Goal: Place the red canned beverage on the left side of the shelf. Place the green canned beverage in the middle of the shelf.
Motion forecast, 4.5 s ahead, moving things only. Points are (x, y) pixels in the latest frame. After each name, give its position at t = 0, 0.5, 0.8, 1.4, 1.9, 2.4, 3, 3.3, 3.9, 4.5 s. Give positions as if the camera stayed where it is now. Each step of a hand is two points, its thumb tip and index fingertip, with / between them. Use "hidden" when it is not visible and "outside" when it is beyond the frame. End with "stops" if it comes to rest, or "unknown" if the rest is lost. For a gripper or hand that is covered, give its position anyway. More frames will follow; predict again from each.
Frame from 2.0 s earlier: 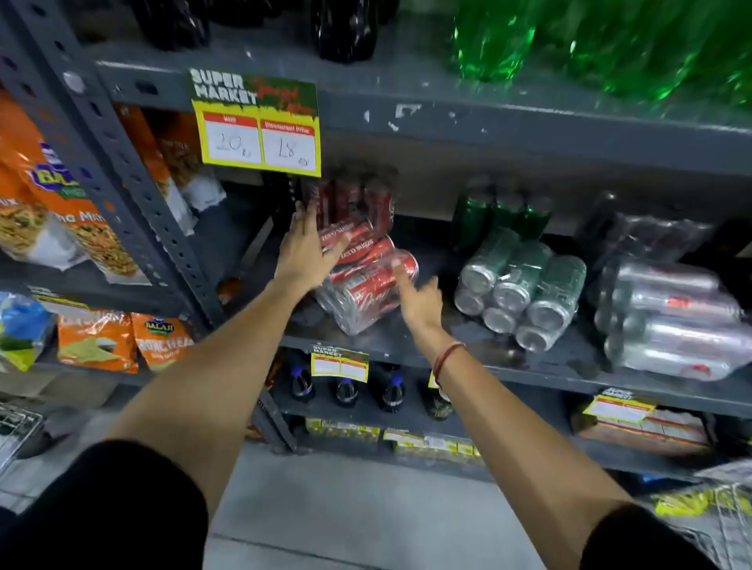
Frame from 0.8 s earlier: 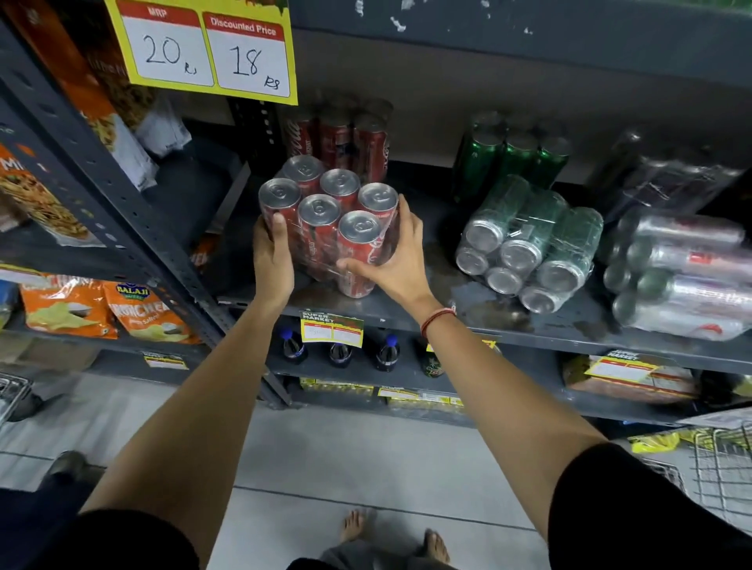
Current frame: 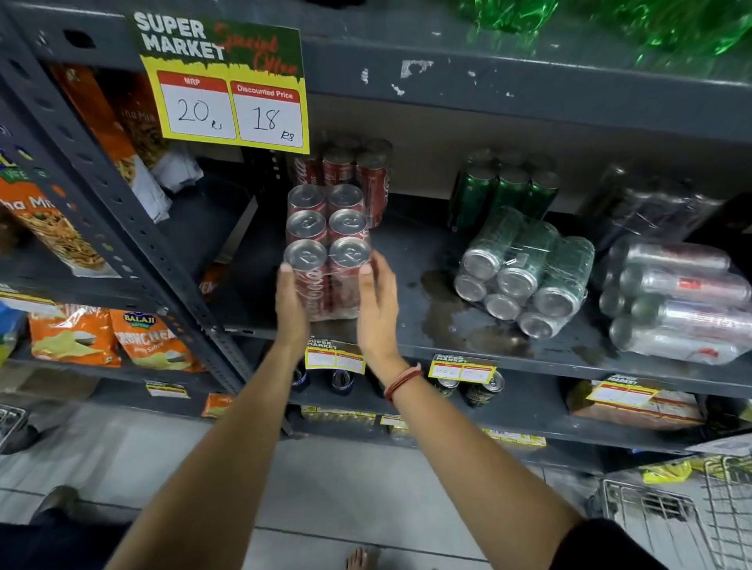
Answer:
six-pack of red Coca-Cola cans: (328, 249) (320, 241) (315, 243) (311, 249) (274, 253) stops
six-pack of green cans: (524, 270) (524, 270) (524, 270) (524, 270) (526, 270) (526, 266) (509, 270) (515, 270) (526, 262) (524, 254)
left hand: (294, 257)/(315, 260) (318, 251)/(272, 279) (288, 234)/(281, 244) (263, 217)/(241, 221) (518, 236)/(467, 232) (514, 259)/(493, 258) (474, 297)/(450, 266) (516, 273)/(463, 262) (512, 225)/(489, 233) (547, 262)/(481, 288)
right hand: (361, 266)/(369, 252) (332, 203)/(348, 194) (344, 216)/(365, 205) (393, 223)/(421, 217) (559, 257)/(588, 279) (554, 269)/(557, 276) (560, 279)/(586, 257) (571, 228)/(561, 226) (548, 270)/(566, 270) (532, 232)/(543, 210)

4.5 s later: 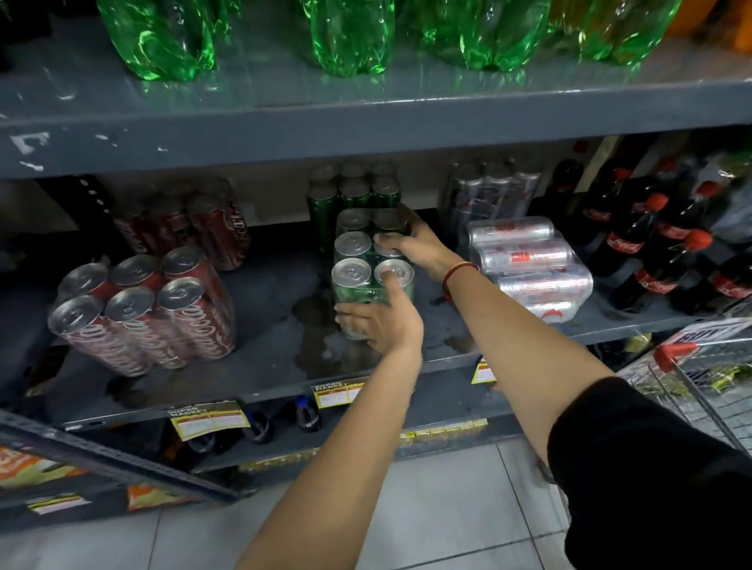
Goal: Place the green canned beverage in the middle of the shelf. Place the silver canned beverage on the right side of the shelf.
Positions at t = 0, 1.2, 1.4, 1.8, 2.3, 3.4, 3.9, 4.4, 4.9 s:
six-pack of silver Diet Coke cans: (528, 267) (528, 267) (515, 272) (518, 259) (492, 261) (513, 264) (540, 268) (532, 268) (543, 279)
left hand: (383, 271)/(338, 308) (497, 242)/(480, 213) (522, 262)/(474, 266) (506, 264)/(484, 274) (465, 294)/(460, 285) (497, 275)/(499, 249) (511, 296)/(479, 273) (513, 317)/(479, 285) (518, 343)/(487, 297)
right hand: (374, 242)/(383, 217) (555, 247)/(578, 248) (567, 269)/(554, 278) (558, 254)/(570, 240) (493, 280)/(501, 255) (549, 209)/(541, 204) (608, 263)/(611, 249) (552, 319)/(563, 282) (561, 332)/(573, 301)

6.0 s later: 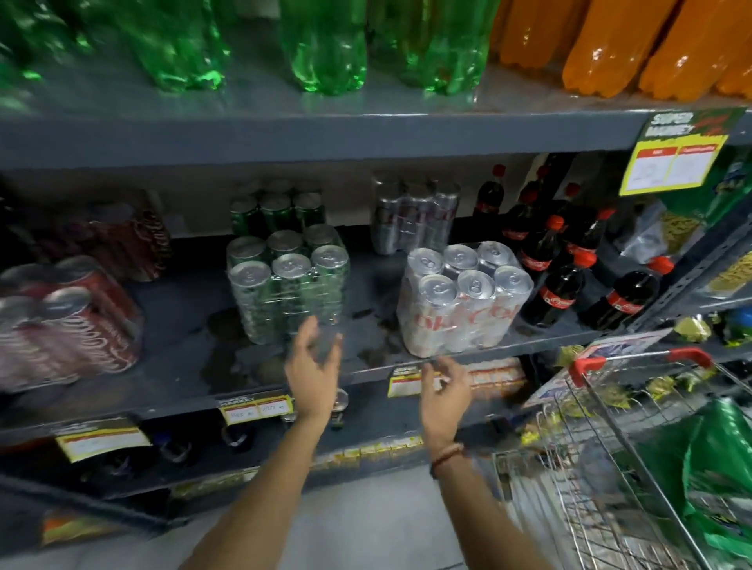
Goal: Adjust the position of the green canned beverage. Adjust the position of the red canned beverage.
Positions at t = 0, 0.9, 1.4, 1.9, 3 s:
six-pack of red Coca-Cola cans: (67, 326) (67, 326) (67, 326) (67, 326) (144, 310)
six-pack of green cans: (288, 282) (291, 289) (287, 320) stops
left hand: (339, 336)/(314, 318) (262, 350)/(244, 315) (254, 384)/(235, 344) (256, 389)/(235, 348) (37, 382)/(6, 367)
right hand: (427, 367)/(432, 360) (318, 332)/(342, 297) (319, 370)/(344, 326) (319, 376)/(349, 332) (70, 380)/(115, 324)

